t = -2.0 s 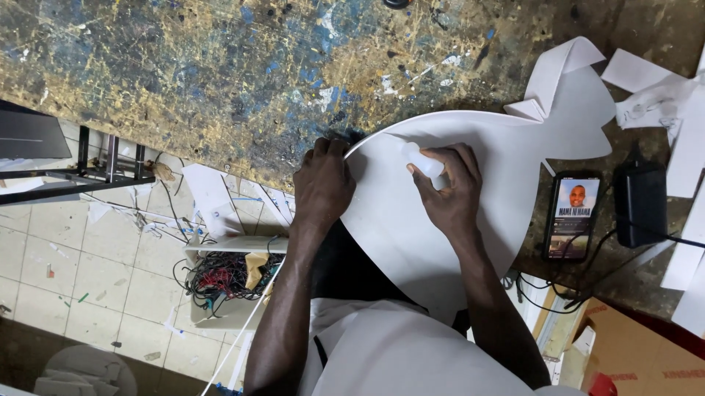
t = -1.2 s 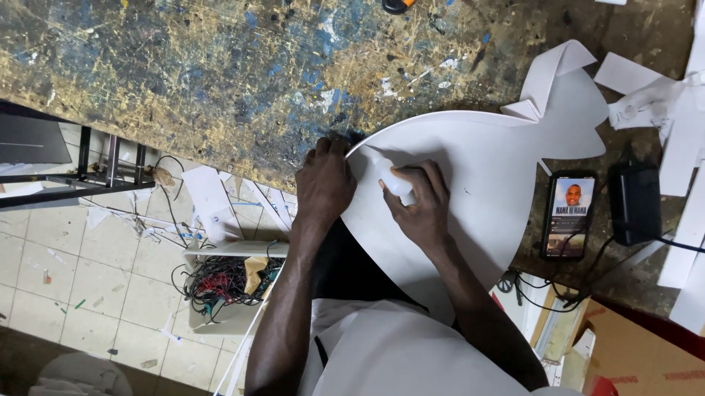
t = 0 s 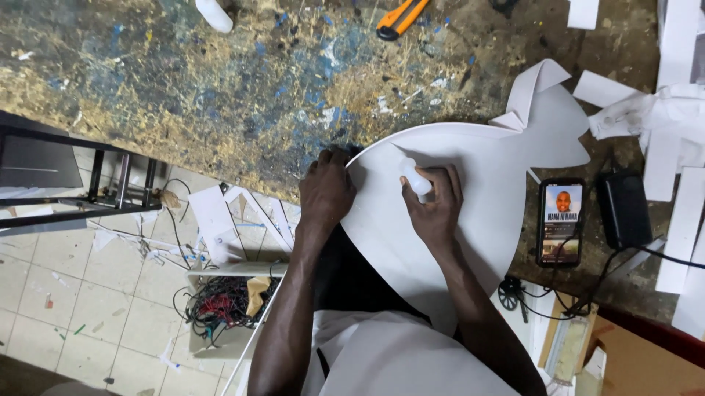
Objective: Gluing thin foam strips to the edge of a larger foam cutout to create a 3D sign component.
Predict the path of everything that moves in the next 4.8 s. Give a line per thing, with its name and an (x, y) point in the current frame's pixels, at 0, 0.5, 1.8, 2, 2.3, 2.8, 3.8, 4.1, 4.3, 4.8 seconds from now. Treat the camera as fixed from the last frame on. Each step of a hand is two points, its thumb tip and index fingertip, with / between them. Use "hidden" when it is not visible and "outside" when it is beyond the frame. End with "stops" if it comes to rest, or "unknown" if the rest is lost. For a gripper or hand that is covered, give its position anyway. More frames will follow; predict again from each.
small white glue bottle: (415, 178) (447, 183) (489, 163) (451, 152) (407, 157) (413, 182) (409, 192) (403, 190) (403, 191) (400, 186)
large white foam cutout: (454, 209) (445, 211) (443, 206) (445, 202) (453, 198) (435, 166) (436, 166) (433, 164) (432, 163) (437, 168)
long thin white foam strip: (365, 151) (363, 150) (364, 145) (367, 142) (373, 147) (365, 158) (367, 164) stops
left hand: (348, 174)/(348, 162) (350, 176)/(349, 158) (350, 172)/(350, 155) (357, 164)/(358, 153) (352, 169)/(358, 150) (344, 184)/(346, 157) (351, 197)/(346, 157) (347, 190)/(348, 161) (349, 190)/(348, 158) (355, 198)/(348, 161)
right hand: (405, 176)/(415, 172) (434, 186)/(450, 168) (472, 164)/(490, 163) (439, 160)/(453, 149) (393, 160)/(404, 145) (401, 188)/(414, 175) (398, 197)/(408, 182) (393, 195)/(403, 178) (394, 196)/(404, 179) (391, 192)/(402, 172)

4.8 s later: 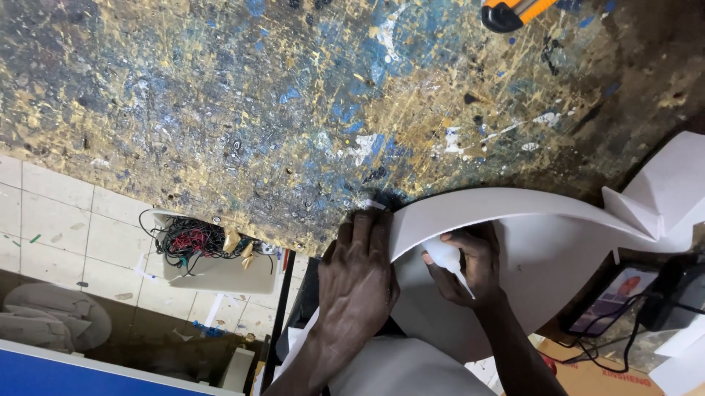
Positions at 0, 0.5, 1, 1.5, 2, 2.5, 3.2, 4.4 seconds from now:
small white glue bottle: (444, 254) (452, 250) (604, 295) (684, 344) (639, 305) (643, 318) (477, 275) (466, 270)
large white foam cutout: (510, 271) (516, 282) (489, 275) (490, 258) (489, 260) (491, 260) (517, 289) (522, 294)
long thin white foam strip: (408, 228) (409, 220) (407, 209) (392, 197) (392, 195) (394, 197) (405, 212) (404, 215)
left hand: (384, 267)/(382, 212) (385, 261)/(384, 221) (386, 243)/(392, 214) (380, 228)/(376, 197) (382, 229)/(380, 195) (383, 228)/(379, 192) (388, 243)/(388, 213) (390, 245)/(390, 219)
right hand: (429, 254)/(451, 239) (440, 255)/(458, 234) (592, 297)/(621, 297) (679, 351)/(703, 351) (634, 318)/(665, 310) (645, 336)/(669, 312) (464, 284)/(483, 271) (450, 275)/(465, 269)

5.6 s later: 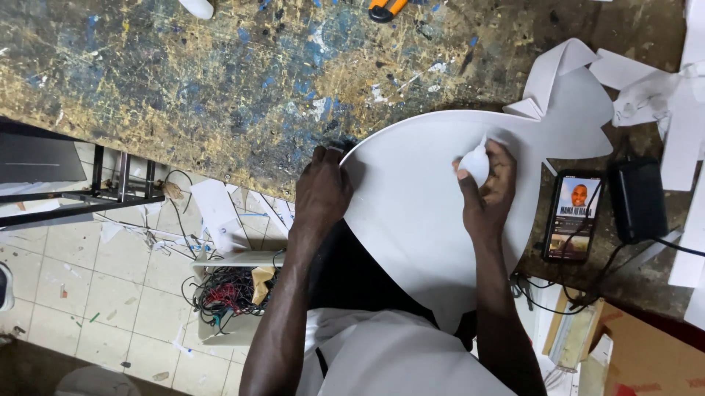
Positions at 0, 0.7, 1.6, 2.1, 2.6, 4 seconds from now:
small white glue bottle: (476, 164) (494, 141) stops
large white foam cutout: (446, 198) (448, 193) (416, 155) (419, 160) (416, 158) (403, 150)
long thin white foam strip: (354, 150) (358, 143) (344, 154) (355, 161) (351, 166) (343, 159)
left hand: (342, 172)/(341, 163) (350, 164)/(348, 154) (340, 183)/(333, 164) (350, 194)/(342, 161) (355, 187)/(340, 166) (339, 168)/(334, 150)
right hand: (461, 167)/(486, 150) (454, 163)/(453, 161) (371, 135)/(362, 135) (392, 153)/(370, 137) (395, 152)/(372, 137) (387, 151)/(368, 134)

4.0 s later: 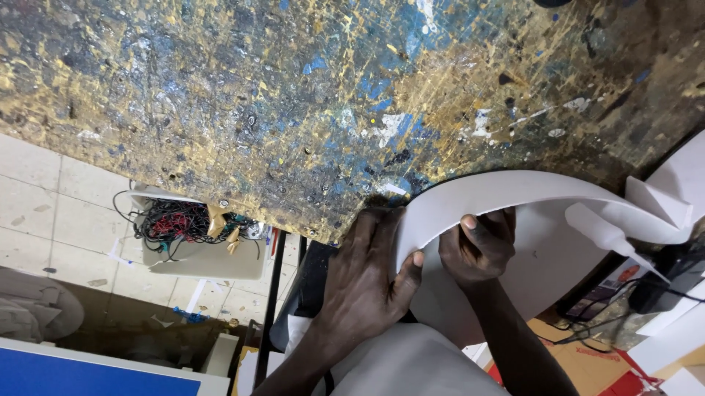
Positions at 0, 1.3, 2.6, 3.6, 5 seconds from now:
small white glue bottle: (598, 229) (598, 229) (529, 260) (498, 280) (573, 260)
large white foam cutout: (520, 264) (537, 283) (552, 303) (560, 300) (529, 283)
long thin white foam strip: (414, 227) (428, 221) (444, 227) (443, 227) (438, 218)
left hand: (417, 257)/(402, 207) (428, 245)/(409, 213) (438, 255)/(417, 221) (437, 251)/(422, 224) (432, 241)/(413, 210)
right hand: (467, 212)/(471, 216) (459, 209)/(465, 211) (518, 272)/(544, 255) (478, 270)/(489, 271) (551, 248)/(575, 252)

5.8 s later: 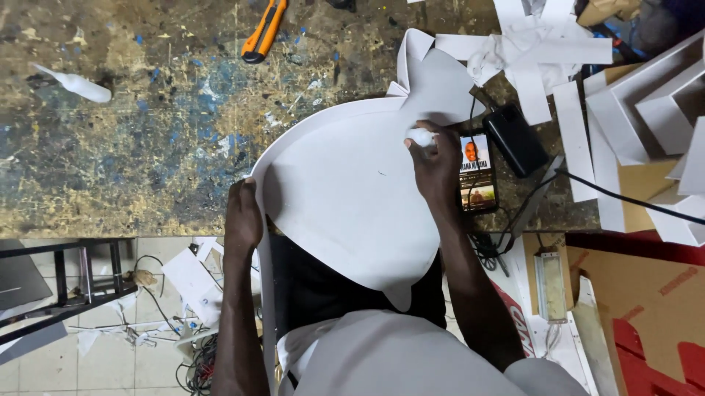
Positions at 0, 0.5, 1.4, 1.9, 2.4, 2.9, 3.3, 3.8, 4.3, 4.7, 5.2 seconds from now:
large white foam cutout: (361, 187) (361, 188) (353, 194) (349, 198) (352, 196) (358, 196) (358, 200) (353, 200) stops
black corded heating iron: hidden hidden outside (307, 70) outside (332, 42) (301, 76) (290, 92) (292, 111) (285, 127) (282, 130)
orange utility knife: (264, 30) (264, 30) (264, 30) (239, 42) (153, 50) (110, 91) stops
right hand: (405, 141)/(416, 126) (399, 172)/(409, 156) (303, 38)/(304, 4) (321, 92)/(285, 68) (267, 29)/outside (331, 40)/(329, 17) (300, 103)/(294, 65) (290, 127)/(280, 83) (292, 154)/(282, 104) (286, 168)/(275, 117) (282, 171)/(270, 120)

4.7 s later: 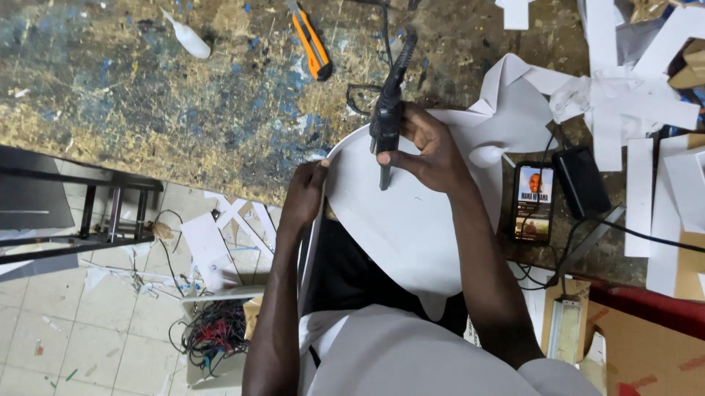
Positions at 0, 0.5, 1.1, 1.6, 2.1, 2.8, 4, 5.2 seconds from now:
black corded heating iron: (387, 119) (385, 121) (401, 127) (394, 131) (396, 132) (400, 134) stops
right hand: (376, 157)/(379, 107) (373, 159)/(377, 109) (387, 163)/(393, 117) (379, 168)/(385, 121) (382, 170)/(387, 123) (381, 175)/(387, 124) stops

